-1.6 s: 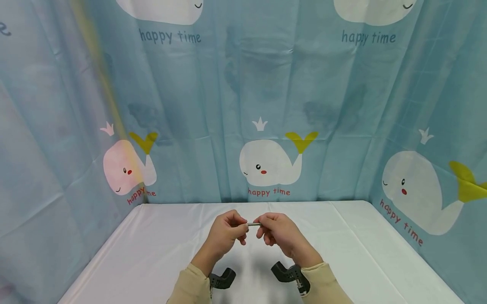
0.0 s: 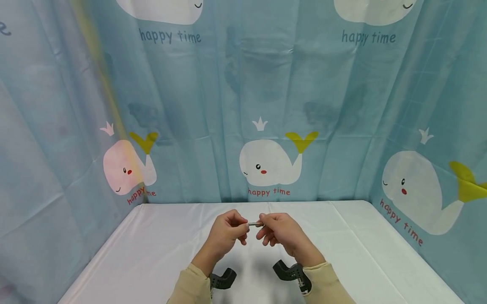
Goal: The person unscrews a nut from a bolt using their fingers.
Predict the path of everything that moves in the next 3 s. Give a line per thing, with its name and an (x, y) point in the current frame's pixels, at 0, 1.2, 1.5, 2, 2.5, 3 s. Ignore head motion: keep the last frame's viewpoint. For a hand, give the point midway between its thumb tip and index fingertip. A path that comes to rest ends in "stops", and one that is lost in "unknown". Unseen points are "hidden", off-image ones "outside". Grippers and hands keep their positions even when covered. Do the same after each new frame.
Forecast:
silver metal bolt: (253, 224) (253, 223) (252, 223) (235, 225) (233, 243) (240, 246)
small metal nut: (263, 225) (261, 223) (262, 222) (287, 211) (293, 228) (290, 238)
left hand: (243, 227) (243, 227) (241, 227) (224, 229) (224, 245) (229, 247)
right hand: (252, 223) (253, 225) (257, 222) (281, 210) (288, 228) (286, 238)

